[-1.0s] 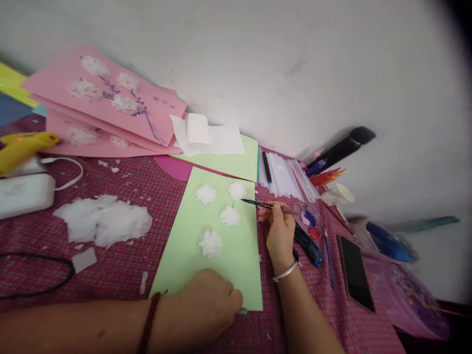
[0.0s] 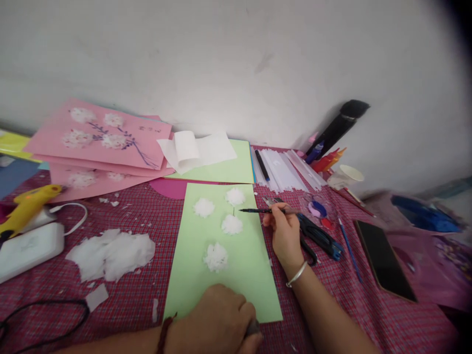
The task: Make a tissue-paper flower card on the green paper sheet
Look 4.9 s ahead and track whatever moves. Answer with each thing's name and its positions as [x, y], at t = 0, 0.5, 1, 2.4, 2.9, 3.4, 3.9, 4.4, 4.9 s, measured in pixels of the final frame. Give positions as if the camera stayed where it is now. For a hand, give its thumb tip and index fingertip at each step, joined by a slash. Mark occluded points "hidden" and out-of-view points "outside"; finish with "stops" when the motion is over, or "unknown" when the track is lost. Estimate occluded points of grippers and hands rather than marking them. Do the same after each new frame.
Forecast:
slim black brush pen: [265, 210] [262, 212] [261, 212] [269, 209] [272, 209] [273, 203] [263, 211] stops
gray pen cap: [253, 327] [254, 327] [255, 327] [259, 329] [259, 330] [260, 329] [258, 328] [257, 324] [251, 348]
left hand: [255, 345]/[242, 326] [255, 343]/[242, 326] [257, 344]/[243, 326] [254, 342]/[243, 328] [253, 340]/[244, 327] [253, 338]/[244, 327] [261, 350]/[245, 327] [261, 342]/[247, 326] outside/[235, 350]

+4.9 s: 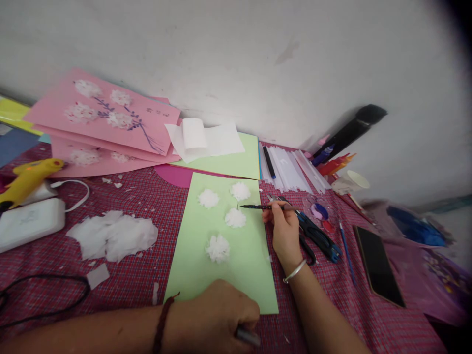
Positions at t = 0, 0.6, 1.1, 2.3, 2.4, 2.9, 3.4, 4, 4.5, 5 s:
slim black brush pen: [266, 206] [266, 207] [267, 207] [264, 225] [266, 231] [266, 242] [264, 243] [263, 243] [262, 248] [265, 283]
gray pen cap: [248, 336] [250, 325] [250, 327] [245, 344] [248, 346] [253, 348] [253, 349] [253, 348] [254, 349] outside
left hand: [246, 346]/[233, 337] [261, 345]/[241, 337] [259, 346]/[240, 339] outside/[246, 341] outside/[251, 337] outside/[251, 338] outside/[250, 337] outside/[250, 339] outside/[251, 336] outside
right hand: [274, 202]/[271, 205] [273, 202]/[270, 206] [274, 203]/[271, 206] [270, 222]/[265, 222] [266, 231]/[261, 228] [263, 238]/[260, 240] [261, 239]/[259, 240] [259, 239]/[257, 241] [259, 241]/[256, 247] [268, 287]/[262, 277]

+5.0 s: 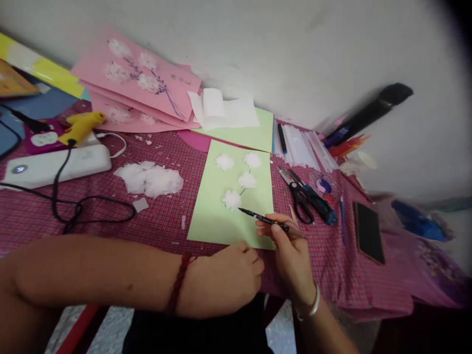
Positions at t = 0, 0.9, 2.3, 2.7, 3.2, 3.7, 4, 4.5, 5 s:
slim black brush pen: [271, 222] [255, 234] [259, 242] [316, 241] [281, 172] [267, 168] [264, 171] [258, 174] [271, 180]
gray pen cap: [229, 269] [168, 268] [162, 255] [171, 271] hidden hidden hidden hidden hidden
left hand: [251, 287]/[249, 282] [188, 251]/[197, 245] [181, 240]/[192, 235] [190, 254]/[206, 246] [222, 193]/[217, 198] [216, 189]/[210, 195] stops
right hand: [273, 225]/[269, 219] [252, 237]/[248, 228] [267, 242]/[259, 237] [322, 242]/[313, 234] [283, 168]/[282, 171] [269, 165]/[267, 167] [267, 169]/[266, 170] [259, 173]/[258, 174] [274, 168]/[270, 177]

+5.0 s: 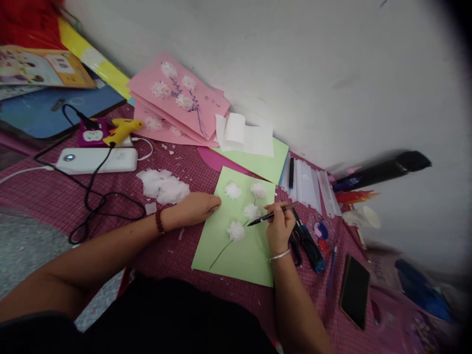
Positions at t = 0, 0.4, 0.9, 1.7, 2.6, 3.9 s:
slim black brush pen: [269, 215] [263, 208] [261, 216] [254, 213] [260, 220] [257, 234]
right hand: [274, 205]/[269, 212] [272, 203]/[267, 205] [264, 217]/[259, 213] [255, 215]/[251, 209] [260, 222]/[257, 219] [250, 233]/[249, 234]

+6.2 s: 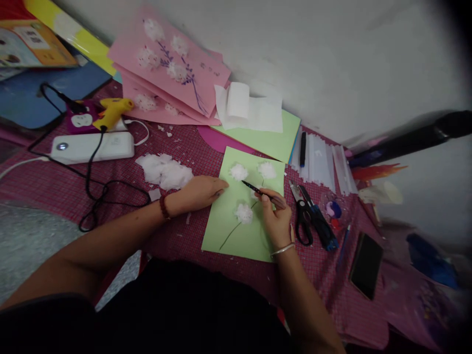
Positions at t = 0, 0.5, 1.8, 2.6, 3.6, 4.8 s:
slim black brush pen: [263, 194] [266, 201] [295, 196] [277, 196] [266, 208] [247, 213]
gray pen cap: hidden hidden hidden hidden [226, 205] [224, 190]
left hand: [220, 192]/[223, 192] [221, 192]/[224, 191] [220, 191]/[225, 188] [222, 184]/[227, 182] [224, 211]/[245, 192] [225, 177]/[231, 178]
right hand: [263, 197]/[260, 192] [267, 201]/[262, 200] [313, 198]/[304, 196] [286, 197]/[284, 198] [276, 205]/[268, 205] [257, 221]/[247, 223]

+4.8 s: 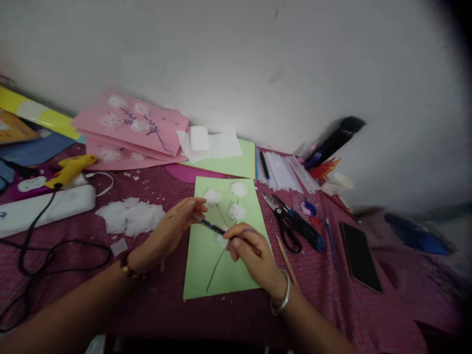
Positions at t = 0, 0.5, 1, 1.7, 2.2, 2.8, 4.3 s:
green paper sheet with white tissue flowers: [227, 234] [227, 234] [239, 239] [226, 208] [229, 209] [222, 220] [139, 288]
slim black brush pen: [223, 233] [249, 168] [249, 168] hidden hidden hidden hidden
thick black marker: [264, 165] [263, 162] [265, 157] [352, 310] [359, 288] [304, 254] [220, 188]
left hand: [194, 203]/[204, 204] [189, 199]/[192, 198] [212, 219]/[213, 215] [191, 201]/[198, 195] [195, 203]/[195, 208] [190, 200]/[193, 205] [147, 233]/[147, 228]
right hand: [234, 238]/[225, 243] [257, 168]/[260, 162] [258, 161]/[262, 159] [338, 331]/[338, 314] [330, 311]/[335, 298] [287, 278]/[289, 264] [226, 199]/[231, 190]

